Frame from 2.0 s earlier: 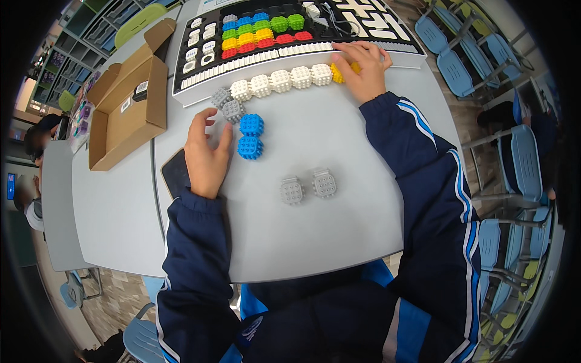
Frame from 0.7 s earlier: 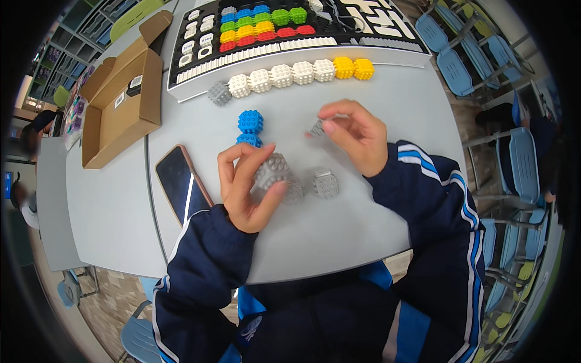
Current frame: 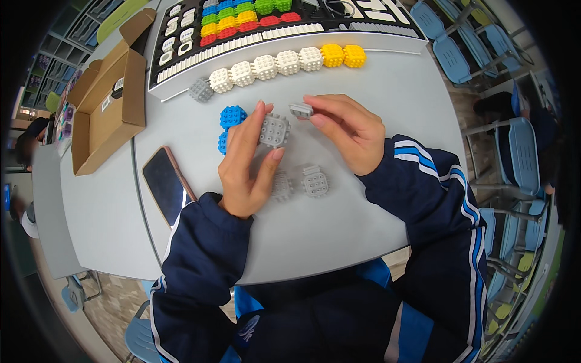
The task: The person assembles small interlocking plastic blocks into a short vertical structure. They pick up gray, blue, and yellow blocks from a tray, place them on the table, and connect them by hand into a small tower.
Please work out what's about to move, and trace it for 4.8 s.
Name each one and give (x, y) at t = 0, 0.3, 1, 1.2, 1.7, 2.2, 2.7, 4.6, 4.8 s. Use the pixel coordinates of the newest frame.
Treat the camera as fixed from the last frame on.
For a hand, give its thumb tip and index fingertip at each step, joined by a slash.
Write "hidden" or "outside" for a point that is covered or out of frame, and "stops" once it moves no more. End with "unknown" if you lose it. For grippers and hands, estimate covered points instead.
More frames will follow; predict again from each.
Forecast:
gray studded block: (273, 130) (282, 137) (285, 147) (284, 147) (282, 151) (283, 158) (282, 157) (274, 162) (274, 162)
small gray connector plate: (301, 110) (292, 119) (291, 126) (290, 127) (288, 131) (285, 136) (282, 137) (268, 150) (268, 150)
left hand: (273, 149)/(260, 103) (284, 154)/(271, 111) (286, 164)/(273, 120) (289, 165)/(273, 123) (293, 169)/(273, 128) (295, 176)/(277, 126) (295, 173)/(275, 130) (201, 102)/(187, 86) (207, 96)/(190, 79)
right hand: (315, 121)/(303, 102) (310, 128)/(299, 112) (309, 137)/(298, 120) (308, 150)/(297, 122) (300, 172)/(294, 124) (304, 169)/(291, 126) (301, 168)/(288, 128) (335, 27)/(354, 26) (336, 28)/(354, 24)

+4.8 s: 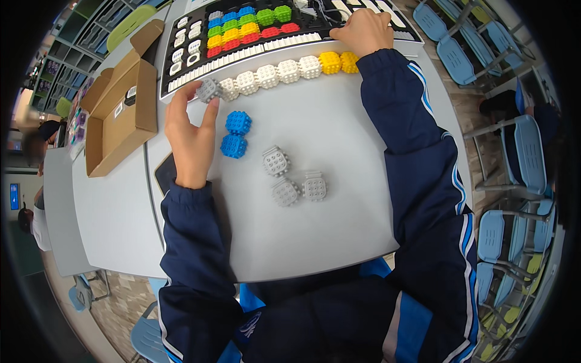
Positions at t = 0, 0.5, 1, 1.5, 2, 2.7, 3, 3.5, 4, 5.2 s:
gray studded block: (276, 162) (276, 162) (276, 162) (276, 162) (276, 162) (276, 162) (276, 162) (276, 159) (266, 136) (265, 133)
gray studded block: (209, 90) (231, 91) (290, 128) (291, 140) (297, 150) (300, 163) (291, 134) (301, 114) (305, 114) (304, 119)
small gray connector plate: hidden (316, 3) (302, 112) (296, 120) (298, 129) (300, 144) (289, 120) hidden hidden (308, 130)
left hand: (214, 101)/(198, 86) (247, 108)/(222, 77) (302, 146)/(278, 120) (309, 162)/(274, 134) (312, 184)/(276, 144) (317, 196)/(278, 149) (312, 161)/(278, 118) (277, 160)/(265, 126) (264, 139)/(261, 119) (274, 152)/(270, 121)
right hand: (334, 32)/(350, 28) (332, 12)/(338, 9) (317, 124)/(310, 104) (312, 153)/(304, 115) (297, 175)/(304, 122) (306, 187)/(306, 143) (292, 162)/(290, 104) (309, 131)/(296, 102) (305, 132)/(302, 97) (307, 138)/(293, 107)

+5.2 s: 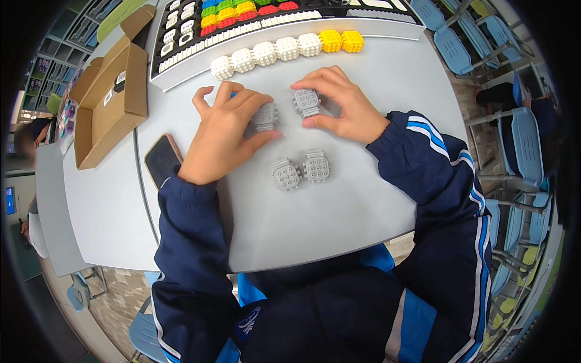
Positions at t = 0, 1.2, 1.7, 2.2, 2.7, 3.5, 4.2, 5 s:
yellow studded block: (351, 41) (351, 41) (354, 43) (315, 132) (310, 134) (310, 134) (310, 134) hidden
yellow studded block: (330, 41) (330, 41) (330, 41) (330, 41) (330, 41) (277, 136) stops
left hand: (272, 136)/(268, 103) (260, 137)/(264, 99) (250, 132)/(259, 92) (248, 128)/(254, 93) (240, 121)/(252, 91) (246, 151)/(247, 133) (269, 152)/(249, 122) (268, 154)/(259, 130)
right hand: (308, 122)/(293, 89) (306, 123)/(291, 81) (361, 56)/(364, 36) (330, 148)/(324, 120) (347, 77)/(346, 55) (283, 152)/(270, 130) (285, 147)/(259, 94) (281, 151)/(258, 99)

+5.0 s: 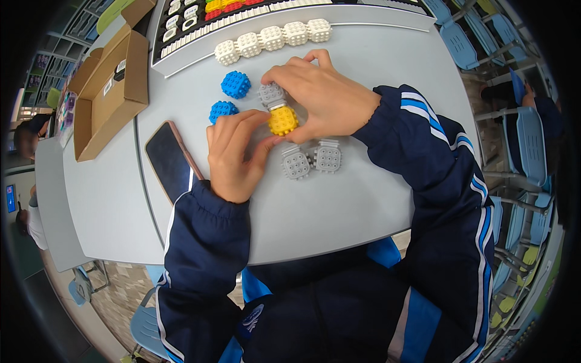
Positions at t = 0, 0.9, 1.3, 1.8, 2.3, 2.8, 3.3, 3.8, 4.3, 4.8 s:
gray studded block: (272, 93) (266, 147) (268, 145) (254, 120) (270, 141) (257, 93) (264, 93) hidden hidden hidden
small gray connector plate: (277, 104) (272, 166) (277, 163) (262, 143) (273, 162) (264, 108) (268, 106) hidden hidden hidden
yellow studded block: (283, 121) (279, 184) (284, 180) (270, 162) (278, 181) (272, 121) (287, 112) stops
left hand: (275, 142)/(266, 116) (303, 211)/(237, 111) (304, 213)/(236, 110) (290, 196)/(223, 104) (307, 205)/(249, 120) (284, 138)/(250, 84) (269, 133)/(259, 74) (299, 141)/(301, 69) (304, 135)/(302, 75) (307, 140)/(306, 80)
right hand: (289, 138)/(265, 84) (286, 195)/(248, 129) (292, 196)/(248, 130) (277, 177)/(240, 102) (282, 191)/(257, 120) (337, 121)/(314, 67) (335, 128)/(311, 84) (331, 127)/(310, 82) (325, 127)/(309, 73) (329, 128)/(309, 80)

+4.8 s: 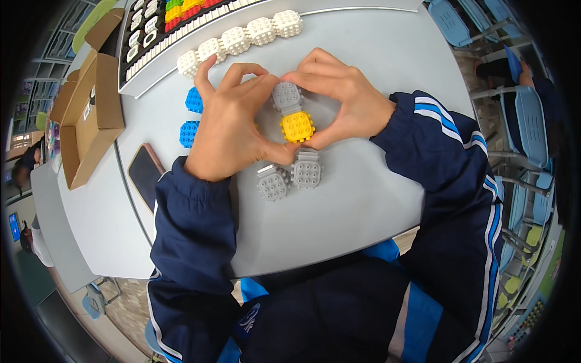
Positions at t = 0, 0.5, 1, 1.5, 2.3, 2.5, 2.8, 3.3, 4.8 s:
gray studded block: (287, 96) (290, 74) (302, 90) (292, 79) (288, 89) (285, 90) (277, 92) (281, 96) (302, 95)
gray studded block with connector: (306, 171) (306, 171) (306, 171) (306, 171) (302, 155) (303, 154) (301, 153) (303, 159) (314, 160)
small gray connector plate: (291, 111) (295, 92) (301, 108) (293, 93) (291, 102) (290, 101) (282, 104) (285, 107) (303, 108)
yellow studded block: (297, 127) (300, 110) (308, 126) (299, 112) (296, 119) (296, 118) (290, 120) (293, 125) (309, 127)
left hand: (287, 147)/(279, 83) (287, 129)/(282, 53) (299, 145)/(291, 67) (290, 131)/(282, 64) (290, 135)/(282, 75) (289, 134)/(279, 75) (285, 134)/(269, 79) (283, 156)/(273, 79) (300, 181)/(294, 77)
right hand: (311, 131)/(282, 82) (300, 122)/(280, 49) (300, 137)/(292, 70) (302, 126)/(281, 57) (313, 168)/(291, 93) (315, 164)/(291, 96) (315, 162)/(289, 101) (311, 171)/(291, 92) (318, 177)/(302, 69)

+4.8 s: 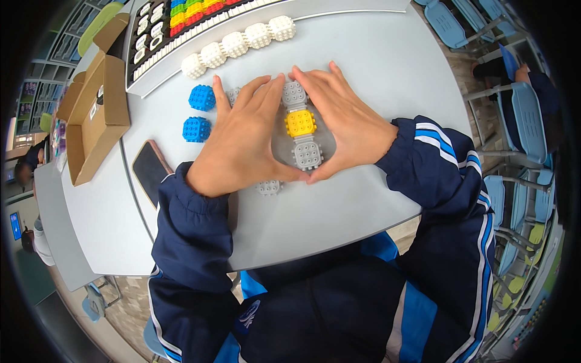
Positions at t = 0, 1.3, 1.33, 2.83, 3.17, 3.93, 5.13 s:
gray studded block: hidden (240, 103) (240, 103) (263, 124) (274, 141) (276, 154) (266, 142)
gray studded block: (293, 93) (304, 79) stops
gray studded block with connector: (269, 185) (269, 185) (269, 185) (286, 185) (293, 201) (295, 211) (292, 199)
gray studded block with connector: (307, 154) (325, 130) (325, 130) hidden hidden hidden hidden
small gray connector plate: hidden (244, 115) (244, 115) (270, 139) (279, 156) (281, 168) (273, 156)
small gray connector plate: (297, 108) (313, 89) stops
yellow studded block: (300, 123) (315, 102) stops
yellow studded block: (248, 128) (248, 128) (248, 128) (276, 154) (284, 171) (286, 184) (280, 170)
left hand: (295, 176)/(286, 78) (226, 144)/(224, 104) (226, 144)/(225, 105) (287, 208)/(258, 124) (283, 213)/(263, 129) (281, 220)/(267, 141) (289, 218)/(250, 124)
right hand: (312, 172)/(293, 70) (328, 166)/(316, 58) (323, 172)/(309, 63) (310, 183)/(264, 102) (317, 203)/(270, 118) (316, 215)/(272, 138) (309, 207)/(271, 120)

